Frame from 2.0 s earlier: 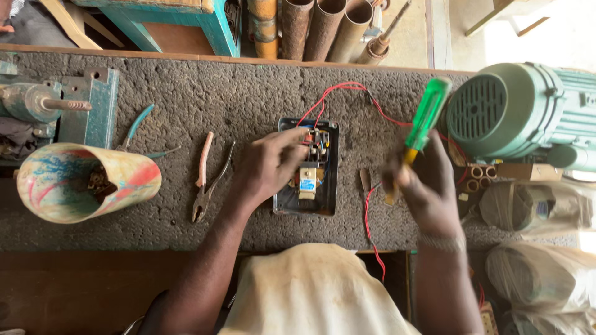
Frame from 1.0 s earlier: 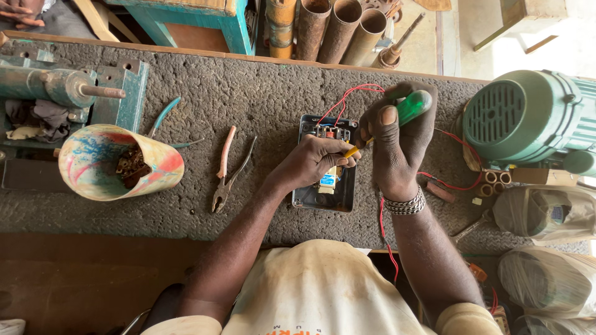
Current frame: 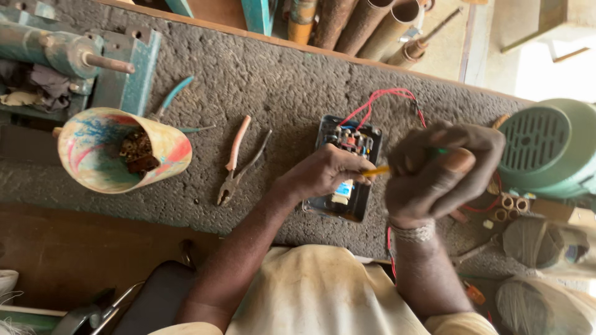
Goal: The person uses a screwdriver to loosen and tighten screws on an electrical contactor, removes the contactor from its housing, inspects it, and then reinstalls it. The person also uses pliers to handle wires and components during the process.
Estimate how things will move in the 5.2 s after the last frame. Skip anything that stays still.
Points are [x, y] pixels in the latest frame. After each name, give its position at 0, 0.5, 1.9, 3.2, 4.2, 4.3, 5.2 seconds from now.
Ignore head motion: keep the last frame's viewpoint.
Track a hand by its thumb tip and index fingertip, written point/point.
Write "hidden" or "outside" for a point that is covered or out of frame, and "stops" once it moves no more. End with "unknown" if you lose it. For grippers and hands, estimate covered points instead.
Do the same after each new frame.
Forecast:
green-handled screwdriver with yellow shaft: [386, 169] [414, 170] [441, 205] [435, 185] [422, 188] [422, 188] [409, 182]
left hand: [363, 179]/[375, 169] [372, 180]/[386, 170] [378, 181]/[387, 180] [376, 179]/[389, 170] [370, 178]/[382, 175] [370, 179]/[382, 175] [378, 176]/[392, 167]
right hand: [462, 164]/[438, 138] [482, 162]/[441, 178] [462, 169]/[451, 154] [493, 131]/[493, 126] [455, 137]/[470, 133] [453, 137]/[470, 132] [504, 155]/[465, 172]

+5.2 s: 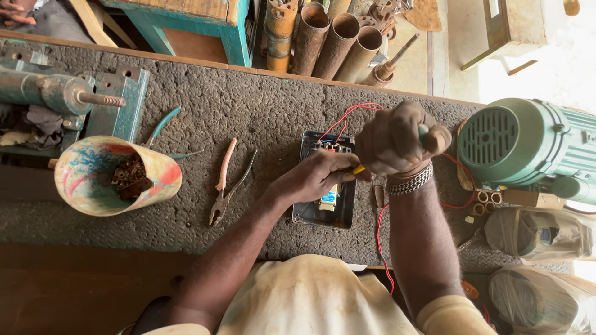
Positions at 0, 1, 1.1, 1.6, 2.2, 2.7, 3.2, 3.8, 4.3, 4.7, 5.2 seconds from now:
green-handled screwdriver with yellow shaft: [368, 164] [348, 161] [336, 157] [259, 130] [276, 180] [292, 185] stops
contactor block with brass frame and copper contacts: [330, 194] [330, 194] [330, 194] [330, 194] [333, 196] [373, 198] [370, 217] [372, 212] [381, 211] stops
left hand: [355, 178]/[367, 168] [356, 188]/[344, 165] [358, 182]/[341, 156] [287, 154]/[268, 158] [287, 189]/[272, 168] [320, 207]/[320, 183] [349, 211]/[354, 185] [359, 216]/[357, 200] [362, 220]/[360, 205] [358, 221]/[358, 207] [357, 222]/[357, 203]
right hand: [446, 138]/[420, 158] [371, 146]/[369, 134] [343, 179]/[345, 171] [356, 179]/[358, 179] [321, 202]/[342, 174] [376, 212]/[414, 185] [376, 218]/[388, 200] [375, 223]/[378, 184] [376, 218]/[379, 184] [375, 219]/[376, 184] [377, 218]/[372, 181]

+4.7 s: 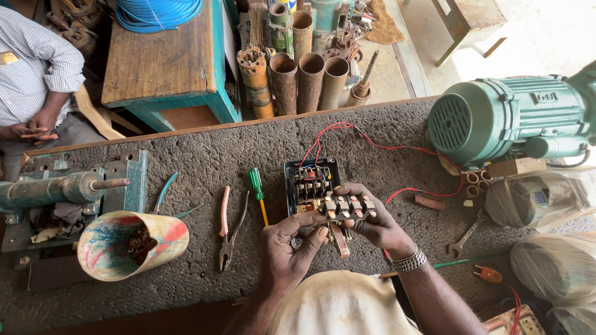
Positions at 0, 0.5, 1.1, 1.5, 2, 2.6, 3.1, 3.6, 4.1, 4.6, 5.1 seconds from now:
green-handled screwdriver with yellow shaft: [264, 211] [264, 211] [264, 211] [264, 211] [264, 211] [264, 211] [264, 211] [259, 200] [381, 166] [354, 227] [335, 231]
contactor block with brass frame and copper contacts: [345, 215] [345, 214] [341, 213] [338, 212] [329, 220] [319, 215] [246, 209] [236, 242] [241, 236] [263, 221] [262, 220]
left hand: [324, 228]/[322, 216] [324, 230]/[322, 214] [323, 230]/[320, 209] [322, 227]/[316, 206] [320, 244]/[318, 206] [328, 224]/[322, 201] [253, 218]/[238, 193] [251, 244]/[237, 225] [248, 232]/[244, 220] [270, 222]/[266, 208] [269, 219]/[264, 207]
right hand: [344, 224]/[338, 192] [344, 222]/[335, 190] [346, 223]/[333, 190] [345, 223]/[333, 192] [347, 213]/[345, 196] [343, 209]/[334, 190] [331, 200]/[323, 185] [243, 180]/[234, 166] [454, 140]/[449, 122] [430, 214]/[449, 184] [407, 209]/[479, 207]

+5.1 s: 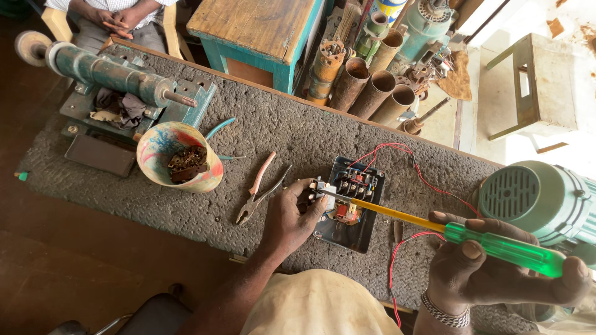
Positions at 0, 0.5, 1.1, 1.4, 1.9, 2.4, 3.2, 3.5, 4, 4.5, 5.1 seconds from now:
green-handled screwdriver with yellow shaft: [428, 224] [423, 237] [420, 233] [422, 234] [422, 234] [424, 235] [421, 238] [417, 236] [443, 259] [413, 257] [426, 271]
contactor block with brass frame and copper contacts: [321, 195] [323, 196] [324, 195] [326, 195] [328, 196] [328, 196] [330, 198] [330, 198] [349, 211] [340, 201] [343, 199]
left hand: [325, 198]/[321, 185] [327, 199]/[324, 187] [327, 199]/[324, 186] [329, 198]/[325, 185] [330, 199]/[325, 185] [331, 200]/[327, 184] [332, 201]/[329, 188] [332, 202]/[328, 188] [353, 215]/[352, 207] [345, 207]/[341, 198] [348, 203]/[344, 190]
right hand: [483, 238]/[564, 262] [467, 242]/[543, 285] [471, 245]/[554, 268] [464, 249]/[538, 289] [466, 250]/[546, 281] [472, 256]/[532, 257] [560, 290]/[471, 252] [547, 288]/[465, 249] outside outside/[506, 333] outside

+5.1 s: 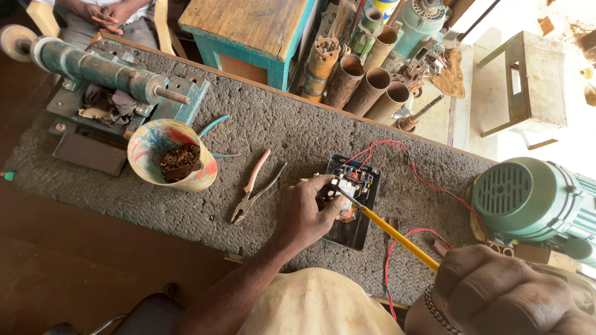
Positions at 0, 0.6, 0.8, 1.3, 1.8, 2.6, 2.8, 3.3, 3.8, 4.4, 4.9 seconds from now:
green-handled screwdriver with yellow shaft: [425, 257] [424, 264] [424, 265] [439, 253] [432, 248] [441, 248] [434, 247] [428, 221] [439, 215] [438, 225] [439, 228]
contactor block with brass frame and copper contacts: [340, 194] [340, 192] [343, 195] [343, 186] [339, 183] [343, 177] [340, 169] [338, 165] stops
left hand: [344, 197]/[340, 185] [344, 197]/[341, 187] [345, 202]/[344, 191] [348, 193]/[345, 184] [343, 188]/[339, 177] [348, 182]/[344, 170] [346, 174]/[343, 164] [342, 168]/[341, 161] [345, 169]/[344, 162] [344, 168]/[340, 160] [341, 167]/[338, 151]
right hand: outside [594, 332]/outside outside outside outside [594, 292]/[549, 311] [566, 326]/[526, 323] [508, 275]/[503, 245] [517, 247]/[511, 219] [511, 255]/[499, 235] [517, 258]/[504, 238]

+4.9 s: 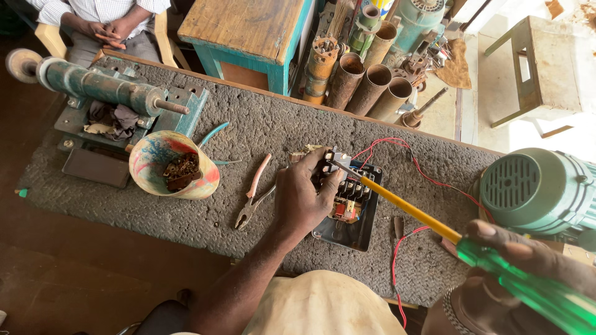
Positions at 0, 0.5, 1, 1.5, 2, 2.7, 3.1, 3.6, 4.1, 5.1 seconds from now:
green-handled screwdriver with yellow shaft: [441, 229] [472, 245] [424, 214] [429, 214] [429, 213] [422, 200] [424, 199] [426, 205] [433, 215] [509, 280]
contactor block with brass frame and copper contacts: [334, 165] [345, 150] [379, 183] [377, 172] [379, 173] [392, 171] [394, 171] [396, 173] [399, 179] [348, 178]
left hand: [339, 170]/[335, 155] [340, 177]/[340, 150] [364, 217]/[372, 205] [357, 200]/[374, 190] [365, 206]/[380, 182] [394, 213]/[406, 184] [399, 215]/[417, 188] [395, 216]/[418, 181] [395, 225]/[414, 200] [349, 192]/[345, 167]
right hand: [523, 257]/[509, 237] [519, 207]/[510, 203] [391, 199]/[398, 179] [393, 200]/[401, 177] [395, 198]/[403, 180] [393, 190]/[401, 181] [397, 194]/[405, 181] [399, 195]/[406, 187] [406, 202]/[415, 192] [548, 306]/[534, 308]

